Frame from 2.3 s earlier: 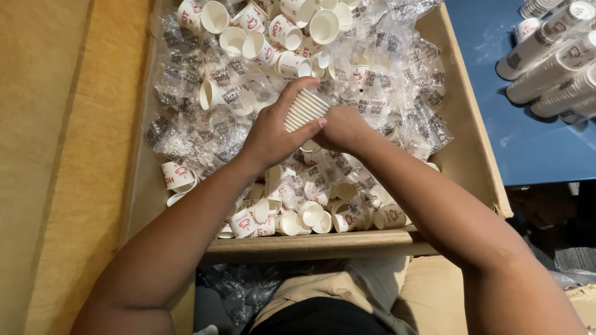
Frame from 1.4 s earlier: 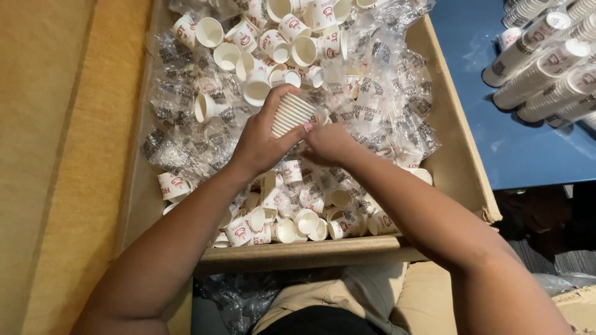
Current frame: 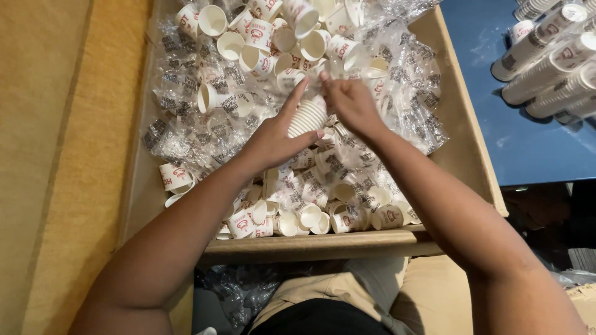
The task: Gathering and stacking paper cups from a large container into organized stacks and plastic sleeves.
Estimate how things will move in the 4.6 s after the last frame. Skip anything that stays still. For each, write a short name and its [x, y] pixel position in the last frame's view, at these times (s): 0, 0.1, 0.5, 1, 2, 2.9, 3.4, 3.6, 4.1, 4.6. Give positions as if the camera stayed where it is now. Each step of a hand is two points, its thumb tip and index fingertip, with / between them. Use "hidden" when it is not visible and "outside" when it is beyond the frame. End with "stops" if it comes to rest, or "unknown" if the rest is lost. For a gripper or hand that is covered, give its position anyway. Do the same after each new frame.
tall stack of white paper cups: [304, 121] [301, 131] [303, 118] [307, 129] [309, 126] [304, 112] [302, 123] [298, 124] [302, 204] [316, 140]
left hand: [320, 135]/[306, 81] [314, 140]/[301, 88] [318, 129]/[309, 79] [321, 140]/[317, 93] [322, 142]/[321, 88] [320, 126]/[312, 64] [314, 144]/[314, 89] [318, 138]/[304, 76] [299, 222]/[335, 193] [331, 151]/[342, 108]
right hand: [324, 82]/[325, 108] [311, 95]/[314, 122] [307, 155]/[312, 145] [310, 176]/[298, 145] [341, 105]/[340, 101] [288, 178]/[287, 176] [335, 69]/[339, 83] [313, 84]/[312, 110] [294, 164]/[268, 132] [297, 186]/[270, 172]

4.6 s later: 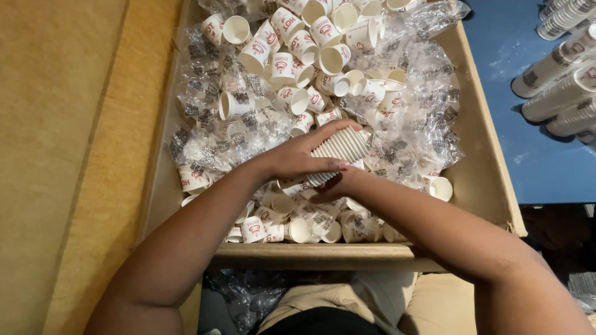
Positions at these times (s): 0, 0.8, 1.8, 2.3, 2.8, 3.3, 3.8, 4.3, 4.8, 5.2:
tall stack of white paper cups: [332, 155] [332, 162] [321, 188] [324, 147] [325, 155] [329, 162] [329, 155] [324, 151] [316, 203] [323, 176]
left hand: [346, 166]/[357, 126] [345, 180]/[353, 128] [333, 205]/[347, 172] [338, 156]/[329, 103] [340, 166]/[340, 131] [344, 175]/[353, 135] [346, 164]/[345, 118] [341, 159]/[334, 113] [330, 221]/[352, 185] [333, 195]/[348, 152]
right hand: [311, 198]/[285, 184] [361, 137]/[363, 135] [347, 115]/[348, 97] [356, 89]/[354, 107] [343, 118]/[358, 146] [362, 128]/[361, 106] [372, 89]/[387, 74] [350, 91]/[341, 82] [363, 140]/[369, 143] [365, 144]/[372, 134]

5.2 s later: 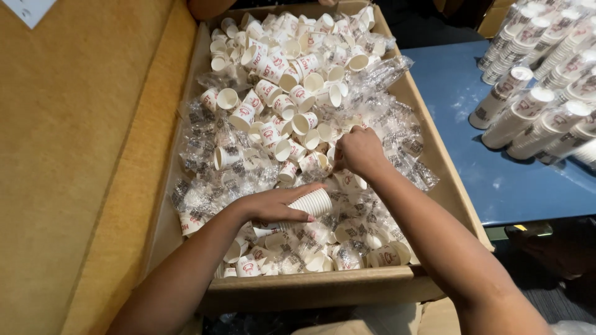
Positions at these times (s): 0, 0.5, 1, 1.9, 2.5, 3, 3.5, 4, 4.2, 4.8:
tall stack of white paper cups: [300, 206] [290, 171] [296, 181] [295, 188] [284, 189] [287, 202] [528, 159] [519, 171] stops
clear printed plastic sleeve: hidden hidden hidden hidden hidden hidden hidden [394, 169] [402, 163] [481, 144]
left hand: [311, 221]/[321, 181] [303, 170]/[291, 127] [309, 182]/[303, 143] [310, 180]/[302, 146] [296, 179]/[296, 140] [287, 163]/[311, 165] [335, 209]/[339, 185] [395, 195]/[373, 158] [389, 173]/[379, 162] [440, 191]/[447, 184]
right hand: [336, 172]/[341, 163] [313, 125]/[313, 143] [333, 156]/[331, 155] [298, 145]/[305, 162] [301, 197]/[273, 152] [294, 225]/[276, 177] [516, 159]/[537, 147] [490, 198]/[545, 185] [540, 229]/[571, 215] [488, 208]/[454, 196]

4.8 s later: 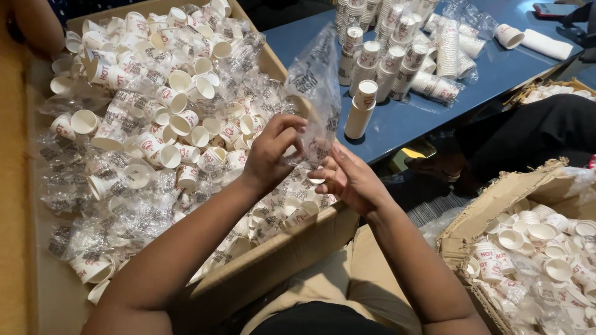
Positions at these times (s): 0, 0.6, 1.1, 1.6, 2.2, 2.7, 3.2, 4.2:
tall stack of white paper cups: [360, 111] [360, 111] [360, 111] [360, 111] [378, 151] [373, 176] [402, 171] [378, 178]
clear printed plastic sleeve: [315, 98] [303, 143] [381, 67] [358, 85] [376, 158] [369, 178] [397, 174] [378, 182]
left hand: [301, 147]/[300, 139] [306, 143]/[324, 113] [354, 80]/[355, 84] [361, 108]/[359, 112] [374, 102]/[379, 104] [413, 126]/[415, 119] [430, 173]/[433, 134] [354, 128]/[363, 144]
right hand: [336, 149]/[316, 148] [347, 139]/[338, 135] [393, 94]/[384, 100] [382, 110]/[377, 119] [397, 117]/[391, 119] [413, 127]/[403, 121] [449, 128]/[434, 104] [358, 166]/[372, 141]

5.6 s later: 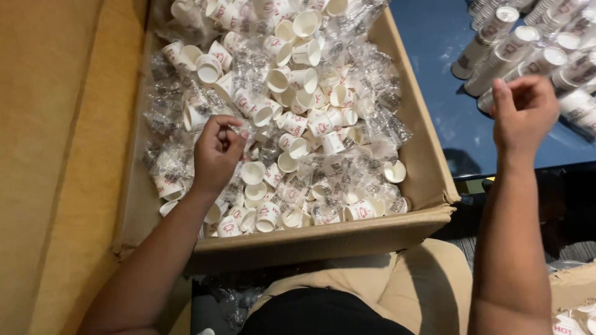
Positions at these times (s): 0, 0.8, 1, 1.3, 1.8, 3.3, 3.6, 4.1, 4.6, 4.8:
short stack of white paper cups: hidden hidden hidden hidden [284, 143] [268, 126] [270, 134] [236, 107] [273, 141] [268, 138]
white paper cup with red print: hidden hidden hidden hidden hidden hidden hidden [271, 157] [284, 135] [279, 132]
left hand: [248, 137]/[242, 129] [274, 152]/[269, 134] [279, 155]/[276, 138] [278, 127]/[279, 120] [300, 165]/[292, 119] [288, 136]/[272, 115] [289, 150]/[281, 103] [259, 108]/[237, 99] [291, 160]/[289, 105] [289, 154]/[283, 114]
right hand: [501, 93]/[508, 97] [306, 167]/[293, 136] [305, 149]/[297, 127] [333, 126]/[332, 96] [283, 140]/[295, 124] [295, 158]/[294, 141] [303, 99]/[304, 100] [282, 172]/[284, 158] [280, 137]/[279, 105] [287, 131]/[283, 96]

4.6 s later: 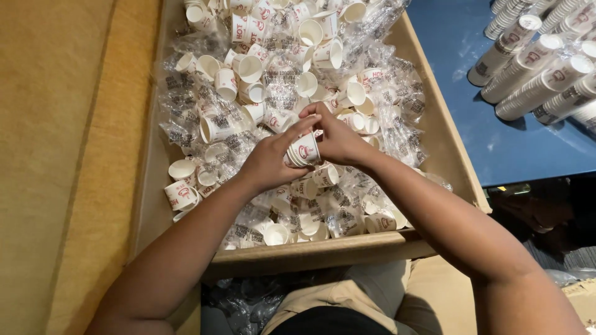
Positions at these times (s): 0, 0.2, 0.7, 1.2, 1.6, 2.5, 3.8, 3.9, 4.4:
short stack of white paper cups: [296, 154] [292, 151] [293, 140] [298, 154] [292, 143] [290, 137] [290, 136] [291, 142] [297, 154]
left hand: [315, 174]/[315, 117] [313, 168]/[309, 127] [313, 148]/[294, 127] [318, 175]/[318, 120] [313, 148]/[291, 130] [311, 142]/[295, 121] [309, 141]/[293, 116] [313, 151]/[302, 119] [313, 173]/[316, 121]
right hand: [303, 149]/[302, 116] [311, 143]/[307, 107] [304, 171]/[305, 168] [313, 139]/[308, 132] [322, 187]/[326, 169] [295, 176]/[296, 171] [305, 193]/[318, 191] [306, 173]/[319, 173] [300, 139]/[306, 154]

